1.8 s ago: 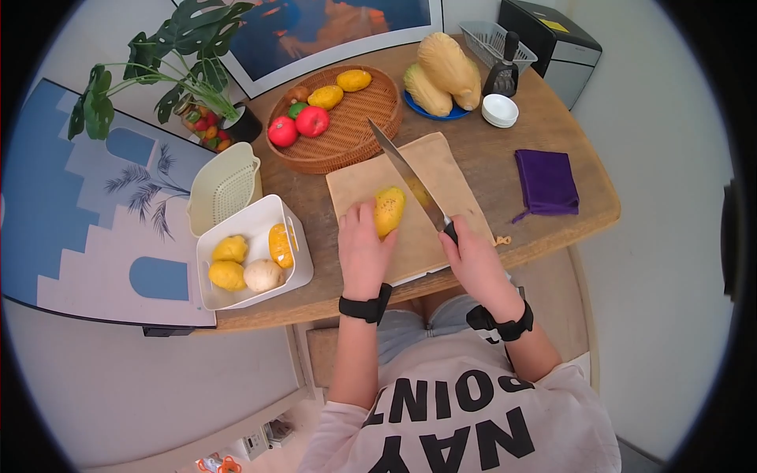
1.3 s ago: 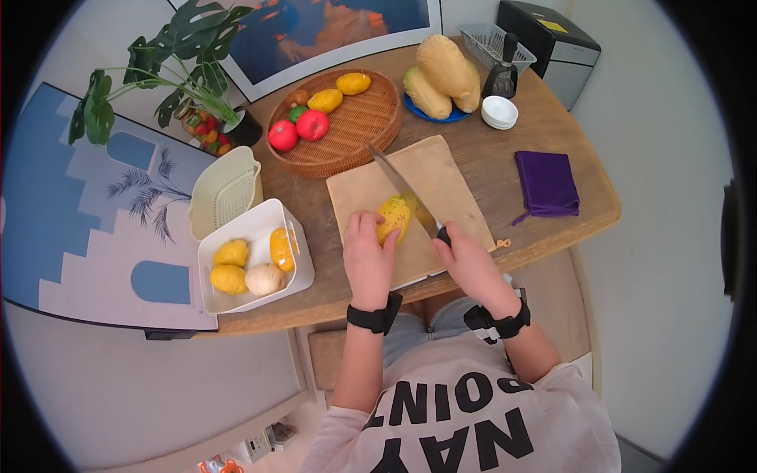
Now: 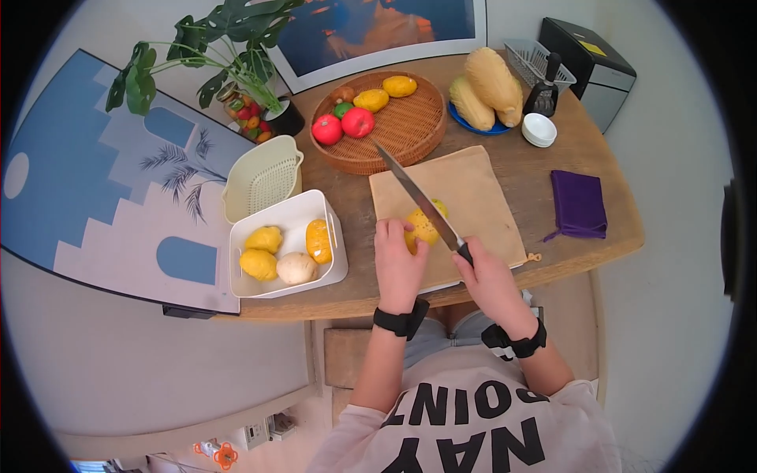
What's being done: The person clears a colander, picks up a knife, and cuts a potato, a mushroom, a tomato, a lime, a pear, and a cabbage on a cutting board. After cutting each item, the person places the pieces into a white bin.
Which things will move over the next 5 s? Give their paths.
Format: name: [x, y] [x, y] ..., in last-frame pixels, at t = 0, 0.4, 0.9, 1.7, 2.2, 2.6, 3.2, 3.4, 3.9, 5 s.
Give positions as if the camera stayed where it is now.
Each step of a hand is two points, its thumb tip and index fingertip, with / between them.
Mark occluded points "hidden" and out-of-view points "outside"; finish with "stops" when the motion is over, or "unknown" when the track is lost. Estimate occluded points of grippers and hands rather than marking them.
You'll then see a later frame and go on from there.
kitchen knife with black handle: [426, 206] [420, 210] [428, 217] [423, 222] [458, 210] [455, 207] [454, 205] [454, 205] [456, 203] [447, 209]
yellow potato: [425, 225] [425, 223] [425, 224] [421, 223] [409, 211] [275, 223] [291, 226] stops
red tomato: [357, 123] [357, 123] [357, 123] [357, 123] [357, 123] [357, 123] [361, 121] [365, 122] [415, 143] [426, 217]
left hand: [417, 241]/[407, 230] [416, 241]/[406, 233] [416, 241]/[409, 235] [412, 239]/[404, 234] [412, 234]/[397, 194] [306, 207]/[271, 180] [363, 137]/[359, 107] [371, 133]/[359, 111] [414, 160]/[415, 125] [434, 218]/[423, 218]
right hand: [456, 258]/[467, 253] [452, 265]/[463, 256] [455, 264]/[468, 259] [454, 266]/[466, 260] [480, 247]/[492, 245] [478, 248]/[489, 246] [479, 245]/[490, 244] [478, 246]/[489, 242] [479, 243]/[489, 243] [472, 252]/[482, 247]

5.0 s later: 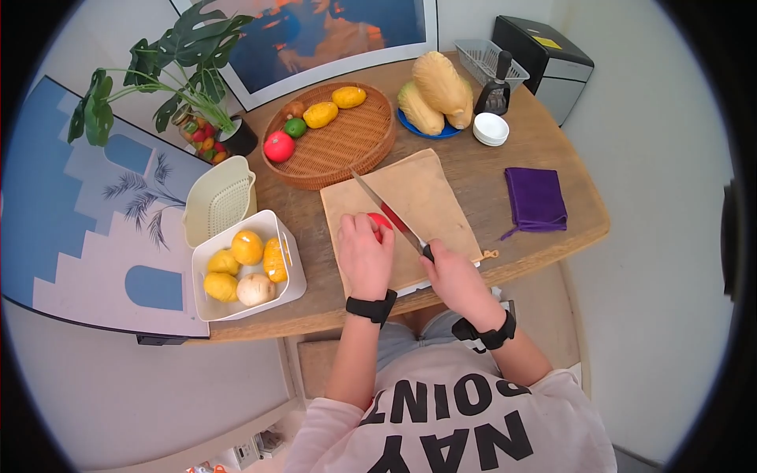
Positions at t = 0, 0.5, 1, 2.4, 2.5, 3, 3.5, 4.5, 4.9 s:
kitchen knife with black handle: [395, 219] [395, 216] [386, 209] [371, 222] [371, 222] [369, 229] [367, 228] [366, 233] [363, 232]
left hand: [383, 229]/[372, 230] [381, 230]/[372, 232] [375, 231]/[367, 233] [369, 238]/[360, 239] [370, 238]/[361, 238] [365, 238]/[357, 238] [363, 239]/[355, 241] [360, 242]/[351, 244] [359, 240]/[346, 240]
right hand: [424, 260]/[434, 254] [419, 263]/[430, 258] [413, 262]/[425, 256] [405, 266]/[417, 260] [406, 266]/[418, 260] [405, 267]/[417, 264] [404, 269]/[417, 266] [401, 274]/[413, 266] [399, 275]/[410, 269]

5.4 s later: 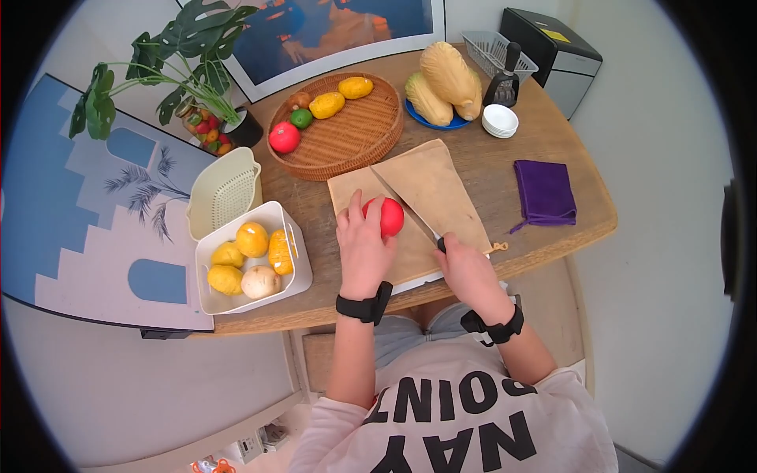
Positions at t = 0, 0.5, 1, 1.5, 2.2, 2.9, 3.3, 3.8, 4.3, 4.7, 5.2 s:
kitchen knife with black handle: [412, 212] [401, 203] [392, 204] [392, 205] [384, 214] [388, 207] [417, 184] [407, 190] [392, 207] [384, 204] [383, 208]
left hand: [389, 230]/[380, 198] [390, 222]/[380, 216] [385, 221]/[378, 219] [382, 224]/[374, 222] [377, 225]/[369, 226] [383, 222]/[366, 217] [387, 220]/[377, 197] [385, 219]/[376, 215] [384, 219]/[375, 217] stops
right hand: [438, 251]/[451, 250] [428, 248]/[440, 245] [421, 249]/[434, 245] [422, 252]/[434, 250] [418, 259]/[431, 256] [420, 256]/[434, 252] [442, 237]/[456, 235] [432, 243]/[444, 239] [423, 252]/[437, 248] [419, 255]/[433, 251] [419, 257]/[432, 252]

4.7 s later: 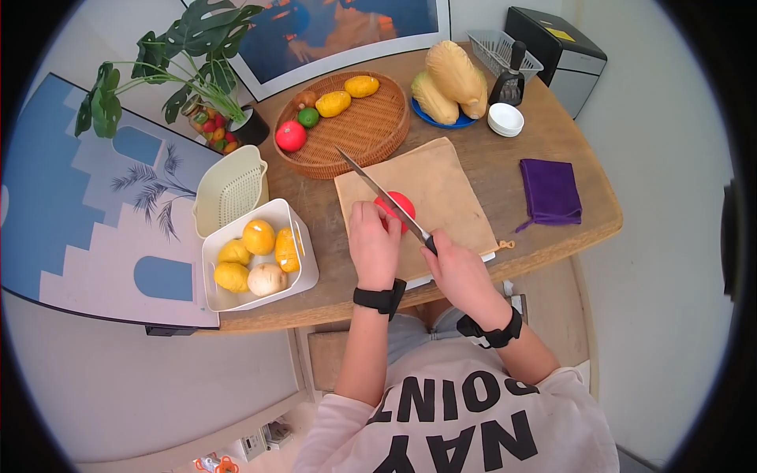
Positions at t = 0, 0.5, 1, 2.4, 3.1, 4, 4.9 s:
kitchen knife with black handle: [390, 202] [389, 206] [390, 207] [423, 191] [418, 196] stops
red tomato: [394, 212] [394, 212] [394, 212] [396, 210] [231, 187] [225, 198] [225, 198]
red tomato: [291, 136] [291, 136] [291, 136] [291, 136] [291, 136] [300, 134] [396, 218]
left hand: [390, 218]/[381, 219] [385, 221]/[378, 219] [386, 220]/[379, 218] [409, 224]/[394, 189] [244, 190]/[216, 167] [309, 147]/[300, 119] [412, 220]/[402, 207]
right hand: [426, 252]/[440, 249] [425, 255]/[438, 250] [425, 253]/[439, 249] [447, 234]/[458, 231] [445, 234]/[455, 232] stops

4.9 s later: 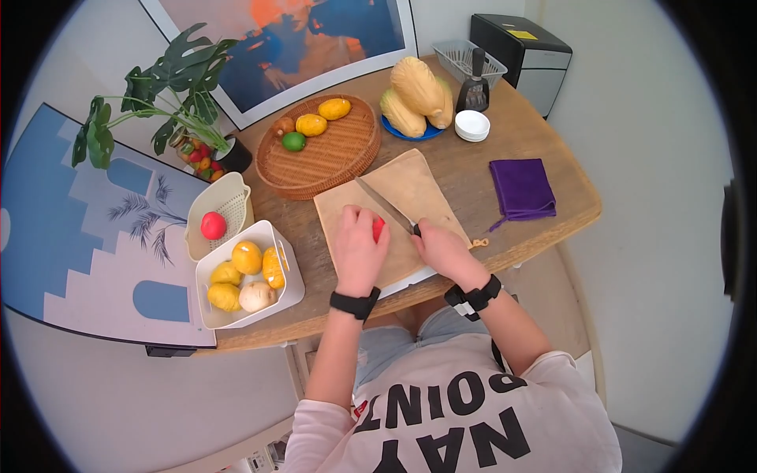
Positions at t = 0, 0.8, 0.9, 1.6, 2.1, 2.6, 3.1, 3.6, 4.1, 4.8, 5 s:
kitchen knife with black handle: [392, 209] [380, 206] [384, 211] [394, 217] [391, 210] [377, 208] [363, 202] [355, 205] [349, 215] [382, 205] [389, 215]
red tomato: [369, 229] [367, 230] [366, 229] [361, 222] stops
left hand: [383, 229]/[373, 218] [377, 228]/[365, 221] [380, 232]/[365, 221] [368, 236]/[343, 216] [364, 226]/[351, 212] [362, 216]/[354, 211] [357, 219]/[349, 215] [354, 220]/[345, 219] [349, 223]/[342, 219] [367, 226]/[346, 213] [369, 230]/[355, 210]
right hand: [415, 238]/[425, 234] [410, 245]/[422, 240] [412, 249]/[424, 244] [421, 255]/[434, 252] [418, 250]/[429, 244] [400, 248]/[409, 239] [392, 244]/[402, 239] [385, 247]/[396, 242] [382, 252]/[391, 247] [407, 243]/[417, 240] [412, 250]/[423, 246]

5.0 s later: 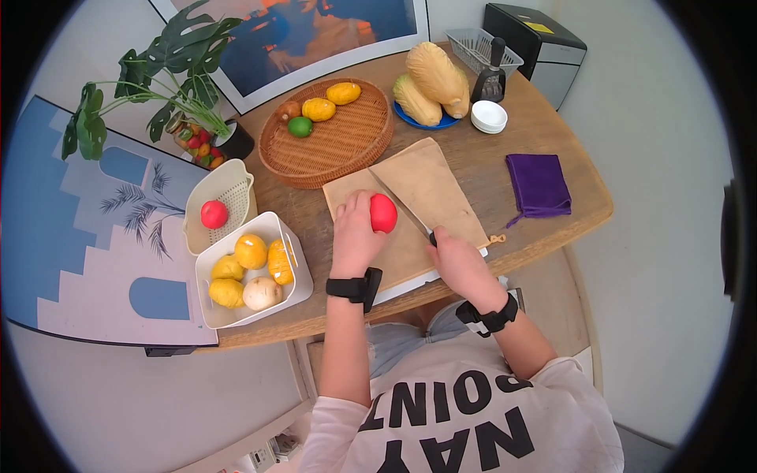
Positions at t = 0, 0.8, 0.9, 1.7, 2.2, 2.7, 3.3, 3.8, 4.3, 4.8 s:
kitchen knife with black handle: [406, 208] [387, 196] [383, 193] [370, 198] [371, 213] [406, 196] [393, 196] [376, 199] [377, 202] [369, 199]
left hand: [384, 224]/[371, 203] [379, 214]/[369, 212] [379, 214]/[369, 211] [370, 219]/[363, 219] [370, 220]/[358, 217] [388, 222]/[385, 194] [381, 211]/[373, 207] [374, 212]/[367, 205] [372, 213]/[365, 213] [370, 216]/[361, 212]
right hand: [430, 246]/[441, 242] [417, 239]/[428, 235] [415, 240]/[426, 236] [409, 242]/[418, 236] [408, 248]/[419, 242] [435, 238]/[446, 234] [421, 238]/[433, 235] [412, 239]/[423, 235] [411, 243]/[422, 237] [407, 245]/[418, 240]

